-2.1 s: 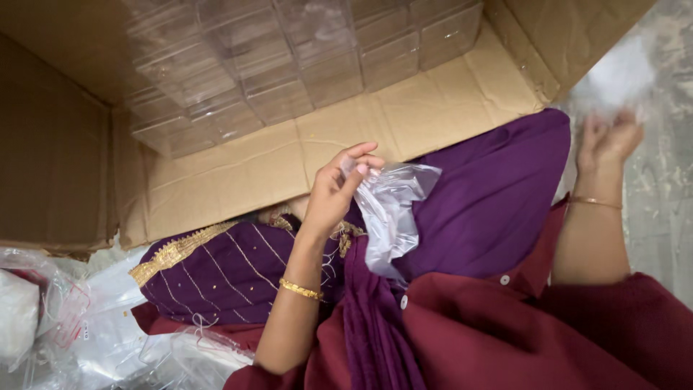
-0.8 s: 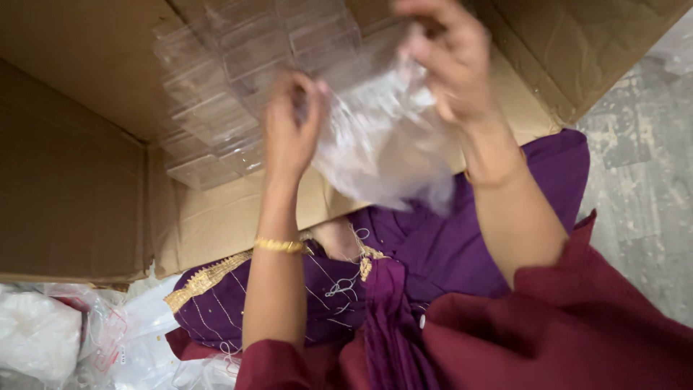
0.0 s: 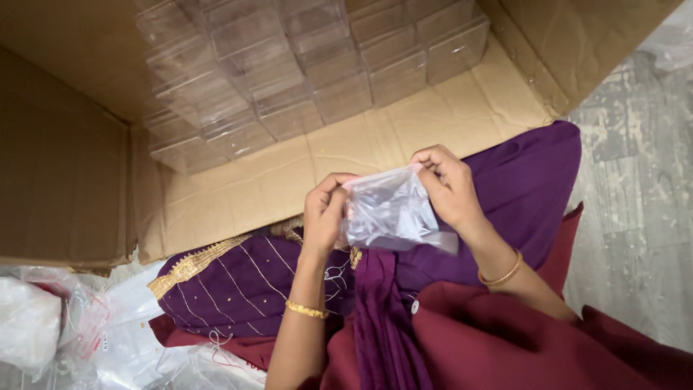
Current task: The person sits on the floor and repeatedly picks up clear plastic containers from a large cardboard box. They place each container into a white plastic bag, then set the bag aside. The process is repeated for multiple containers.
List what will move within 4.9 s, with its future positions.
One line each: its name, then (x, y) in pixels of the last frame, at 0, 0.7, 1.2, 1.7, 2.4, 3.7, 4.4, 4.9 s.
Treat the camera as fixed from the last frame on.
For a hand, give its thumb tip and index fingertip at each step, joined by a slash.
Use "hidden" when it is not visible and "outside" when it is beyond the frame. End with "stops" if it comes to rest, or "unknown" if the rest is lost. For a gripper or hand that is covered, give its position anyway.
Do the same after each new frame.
white plastic bag: (392, 211) (588, 119) (625, 80) stops
translucent plastic bag: hidden (399, 217) (424, 220) (391, 218) (313, 128) (327, 215) (379, 242) (374, 246)
clear plastic container: hidden hidden hidden hidden (263, 51) (313, 150) (337, 144) (369, 218)
left hand: (345, 185)/(356, 177) (410, 175)/(414, 156) (380, 178)/(408, 194) (380, 181)/(384, 173) (223, 77)/(217, 43) (276, 169)/(276, 136) (302, 173)/(302, 166) (318, 177)/(318, 170)
right hand: (420, 167)/(414, 164) (644, 152)/(613, 119) (561, 118)/(566, 84) (410, 184)/(408, 176) (311, 36)/(285, 2) (350, 156)/(339, 113) (381, 149)/(382, 143) (378, 183)/(376, 169)

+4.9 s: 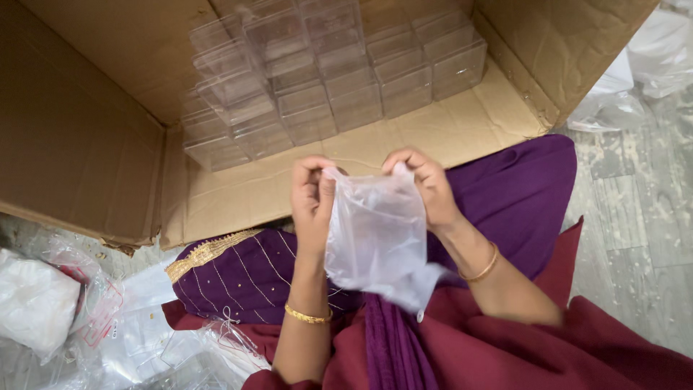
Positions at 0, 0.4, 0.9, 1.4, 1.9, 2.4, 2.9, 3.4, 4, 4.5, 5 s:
translucent plastic bag: (377, 233) (473, 214) (620, 117) stops
clear plastic container: (374, 211) (473, 208) hidden hidden hidden hidden hidden hidden hidden hidden hidden
clear plastic container: hidden hidden (238, 102) (229, 110) (258, 112) (278, 164) (252, 182) (245, 173) (275, 171) (282, 156) (282, 156)
clear plastic container: hidden hidden hidden hidden hidden (260, 112) (291, 151) (329, 140) stops
clear plastic container: hidden hidden hidden hidden hidden (320, 98) (344, 147) (345, 150) (379, 127) stops
clear plastic container: hidden hidden (336, 38) (337, 39) (332, 60) (356, 101) (419, 128) (374, 127) (475, 146) (380, 210) (376, 253)
left hand: (330, 170)/(330, 165) (355, 160)/(343, 134) (223, 103)/(195, 67) (218, 125)/(199, 88) (262, 124)/(238, 83) (276, 194)/(251, 141) (253, 194)/(233, 166) (245, 179)/(213, 158) (271, 170)/(241, 149) (305, 191)/(328, 167) (353, 225)/(377, 204)
right hand: (383, 178)/(382, 168) (527, 172)/(518, 176) (652, 103)/(654, 103) (356, 50)/(367, 0) (347, 75)/(352, 14) (360, 154)/(373, 59) (435, 139)/(438, 103) (326, 174)/(343, 125) (502, 156)/(522, 126) (413, 201)/(404, 170) (406, 285)/(386, 204)

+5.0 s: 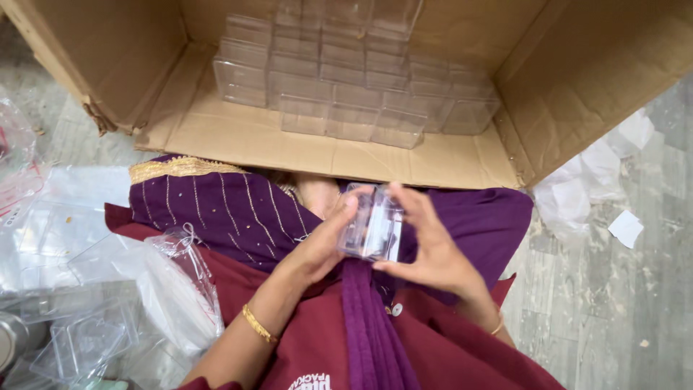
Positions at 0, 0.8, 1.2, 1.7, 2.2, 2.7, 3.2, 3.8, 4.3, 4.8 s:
clear plastic container: (368, 224) (332, 209) (349, 199) (391, 170) (404, 163) (363, 211) (361, 218) (360, 219) (364, 219) (462, 158)
clear plastic lid: (388, 225) (425, 213) (378, 295) (463, 228) (469, 233) (416, 257) (393, 222) (395, 223) (387, 226) (466, 157)
left hand: (352, 196)/(374, 191) (276, 176)/(333, 153) (314, 175)/(343, 143) (371, 199)/(345, 142) (360, 208)/(326, 141) (355, 189)/(367, 168) (338, 177)/(370, 180) (346, 177)/(371, 178) (353, 181)/(376, 183) (304, 52)/(281, 18)
right hand: (378, 266)/(395, 184) (396, 254)/(450, 168) (391, 348)/(367, 246) (510, 259)/(428, 183) (499, 263)/(431, 182) (448, 292)/(378, 213) (382, 267)/(410, 178) (379, 269)/(409, 181) (369, 267)/(397, 181) (430, 159)/(495, 136)

